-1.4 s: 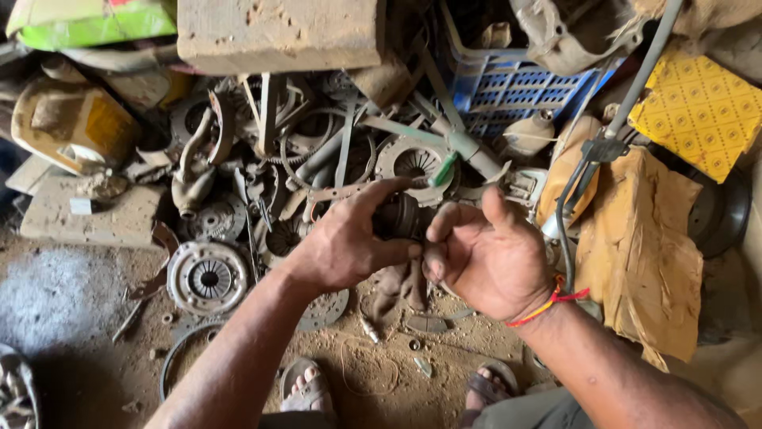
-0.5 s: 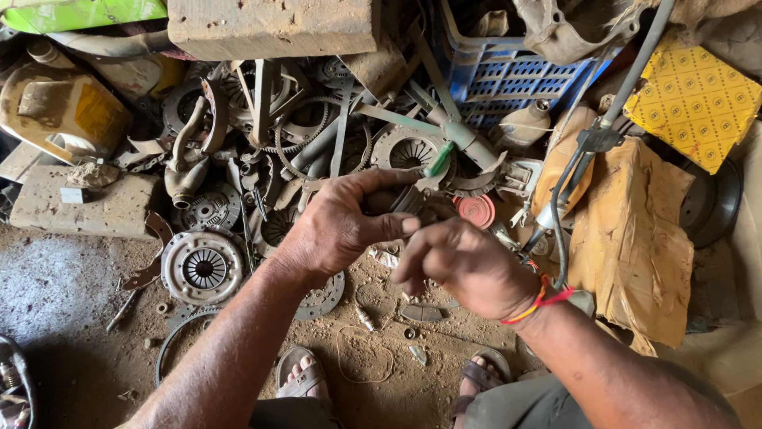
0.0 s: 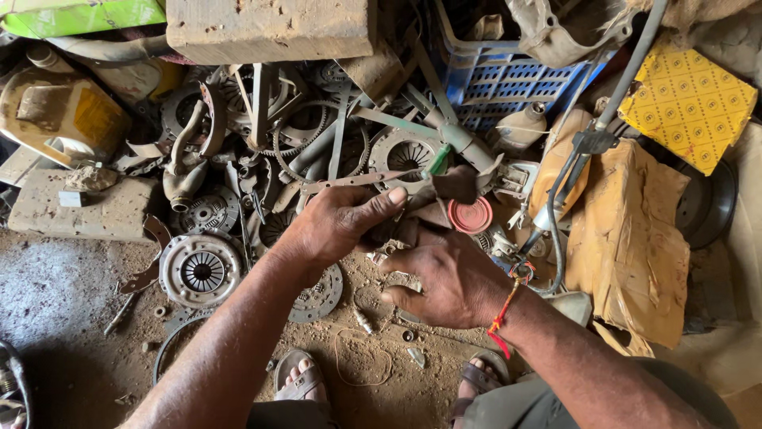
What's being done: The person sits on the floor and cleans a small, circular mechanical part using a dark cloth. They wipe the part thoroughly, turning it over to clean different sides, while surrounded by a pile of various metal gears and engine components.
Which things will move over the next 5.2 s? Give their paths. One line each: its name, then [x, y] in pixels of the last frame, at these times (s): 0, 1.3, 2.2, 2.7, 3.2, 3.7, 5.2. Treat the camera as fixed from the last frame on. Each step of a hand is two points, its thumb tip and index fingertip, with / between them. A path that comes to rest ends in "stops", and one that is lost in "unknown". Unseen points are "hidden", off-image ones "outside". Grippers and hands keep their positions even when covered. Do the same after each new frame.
small round metal bearing: [402, 197] [404, 193] [397, 194] [395, 199] [402, 193] [352, 172] [364, 180]
dark brown cloth rag: [431, 203] [431, 211] [423, 213] [425, 213] [426, 219] [388, 240] [394, 261]
left hand: [400, 196]/[387, 222] [403, 205]/[394, 176] [401, 198]/[394, 202] [396, 191]/[390, 205] [406, 211]/[403, 181] [373, 204]/[354, 152] [376, 211]/[364, 149]
right hand: [384, 298]/[387, 272] [391, 291]/[387, 279] [398, 290]/[389, 289] [398, 282]/[399, 282] [440, 243]/[406, 261] [421, 227]/[407, 257] [435, 203]/[430, 215]

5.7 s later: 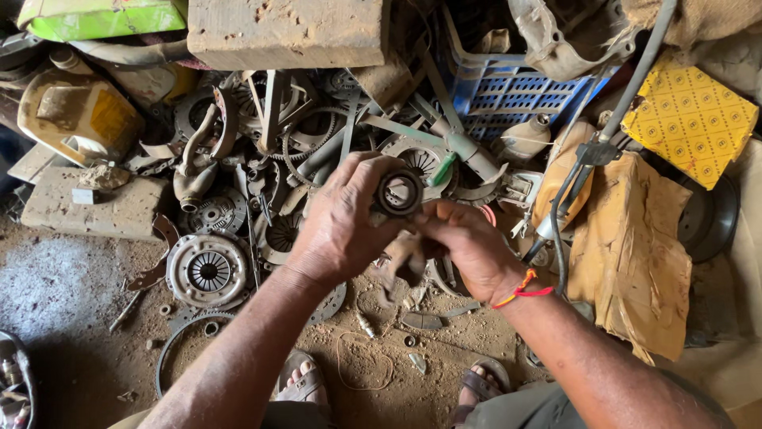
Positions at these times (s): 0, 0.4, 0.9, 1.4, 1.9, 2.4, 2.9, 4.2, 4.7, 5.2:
small round metal bearing: [399, 193] [419, 196] [411, 208] [411, 208] [413, 219] [421, 219] [422, 216] [415, 222] [410, 214] [404, 214]
dark brown cloth rag: [406, 255] [398, 269] [396, 271] [402, 278] [400, 296] [408, 284] [398, 280] [402, 286] [401, 278] [380, 295]
left hand: [401, 220]/[393, 162] [429, 231]/[411, 170] [430, 232]/[397, 183] [427, 218]/[393, 196] [429, 226]/[403, 192] [429, 233]/[410, 192] [426, 228]/[412, 190] [420, 225]/[401, 204] [418, 213]/[396, 199] [411, 203]/[389, 195]
right hand: [419, 222]/[406, 223] [456, 194]/[423, 191] [447, 200]/[415, 196] [445, 197]/[421, 208] [443, 199]/[415, 218] [444, 199]/[418, 223] [445, 200]/[420, 214] [437, 208]/[416, 214] [432, 203]/[418, 220] [432, 205]/[417, 223]

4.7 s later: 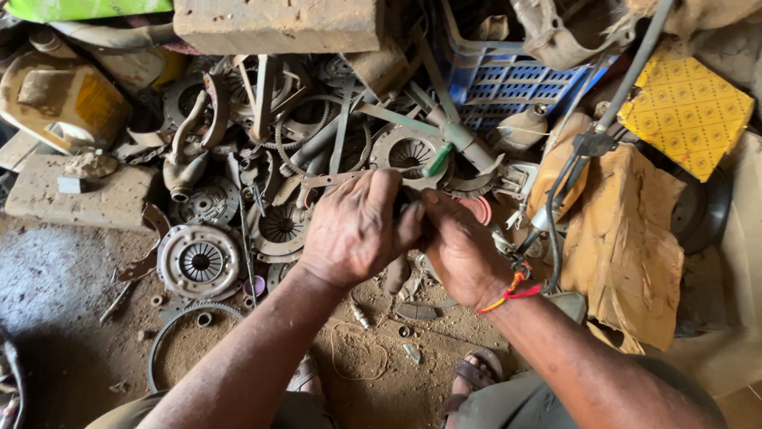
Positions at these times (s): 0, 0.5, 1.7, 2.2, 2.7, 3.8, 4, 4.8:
small round metal bearing: [407, 204] [401, 204] [408, 214] [403, 211] [410, 194] [402, 211] [398, 210] [427, 216]
dark brown cloth rag: [398, 269] [376, 286] [402, 278] [388, 274] [384, 254] [389, 240] [403, 244] [396, 266]
left hand: [416, 204]/[393, 189] [408, 192]/[385, 184] [423, 217]/[394, 188] [388, 177]/[375, 191] [350, 165]/[383, 192] [396, 186]/[393, 201] [394, 181]/[399, 200] [439, 213]/[413, 199]
right hand: [430, 194]/[415, 210] [429, 195]/[414, 214] [427, 196]/[409, 209] [416, 204]/[400, 215] [443, 180]/[410, 176] [386, 223]/[403, 223] [406, 211]/[405, 236] [434, 199]/[417, 210]

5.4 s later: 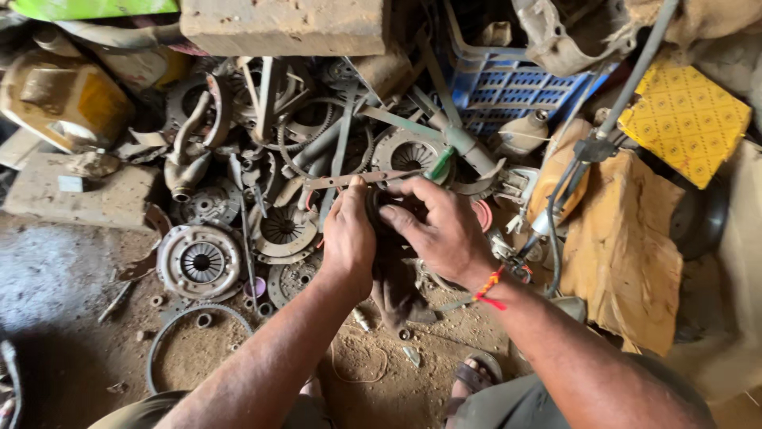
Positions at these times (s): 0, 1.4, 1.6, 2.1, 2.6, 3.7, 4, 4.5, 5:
small round metal bearing: [386, 210] [405, 213] [395, 222] [397, 212] [394, 212] [398, 215] [400, 212] [405, 220] [405, 216]
dark brown cloth rag: [394, 281] [409, 284] [394, 274] [405, 278] [398, 273] [386, 268] [384, 290] [375, 277] [372, 292]
left hand: [354, 185]/[379, 201] [374, 180]/[402, 200] [374, 183]/[399, 204] [367, 182]/[390, 204] [372, 176]/[408, 190] [372, 178]/[400, 202] [375, 179]/[391, 200] [389, 183]/[377, 189] [394, 183]/[386, 193]
right hand: [385, 209]/[391, 194] [398, 221]/[411, 189] [399, 236]/[393, 202] [388, 232]/[398, 190] [383, 239]/[395, 187] [405, 235]/[408, 190] [401, 224]/[406, 199] [409, 211]/[397, 217] [414, 209]/[398, 222]

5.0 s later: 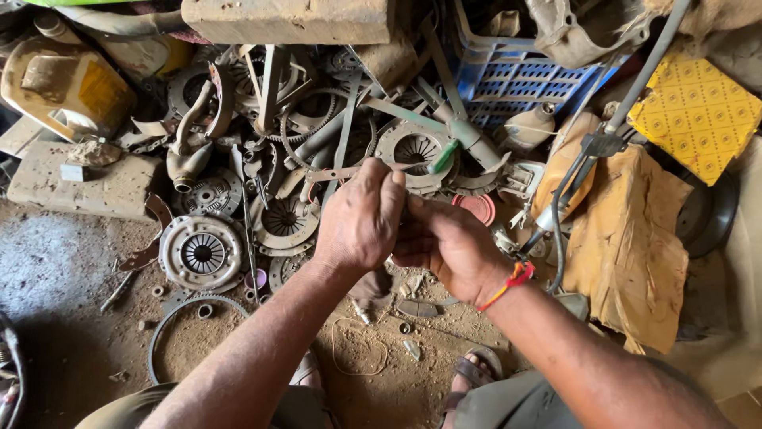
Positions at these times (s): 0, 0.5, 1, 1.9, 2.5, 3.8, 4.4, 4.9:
small round metal bearing: [405, 209] [403, 207] [396, 216] [396, 215] [397, 216] [390, 214] stops
dark brown cloth rag: [370, 285] [366, 284] [351, 277] [355, 279] [360, 268] [351, 279] [351, 282] [352, 273]
left hand: [394, 174]/[385, 184] [391, 172]/[385, 192] [392, 181]/[375, 185] [394, 174]/[376, 169] [392, 172]/[385, 177] [389, 171]/[377, 179] [391, 178]/[384, 191] [386, 177]/[386, 193]
right hand: [414, 201]/[397, 214] [417, 188]/[395, 231] [385, 248]/[416, 204] [400, 218]/[413, 233] [413, 195]/[393, 242] [377, 243]/[406, 223] [391, 222]/[406, 236] [392, 214]/[396, 237]

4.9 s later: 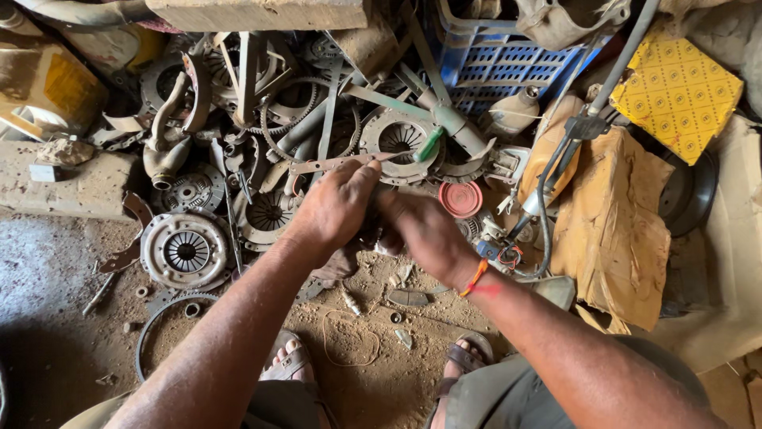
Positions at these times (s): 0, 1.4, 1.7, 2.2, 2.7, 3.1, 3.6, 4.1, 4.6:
right hand: [378, 203]/[385, 226] [368, 229]/[400, 189] [390, 189]/[381, 228] [389, 192]/[389, 228] [388, 189]/[383, 231] [371, 223]/[398, 209] [378, 220]/[400, 216] [385, 209]/[399, 219] [385, 193]/[389, 226]

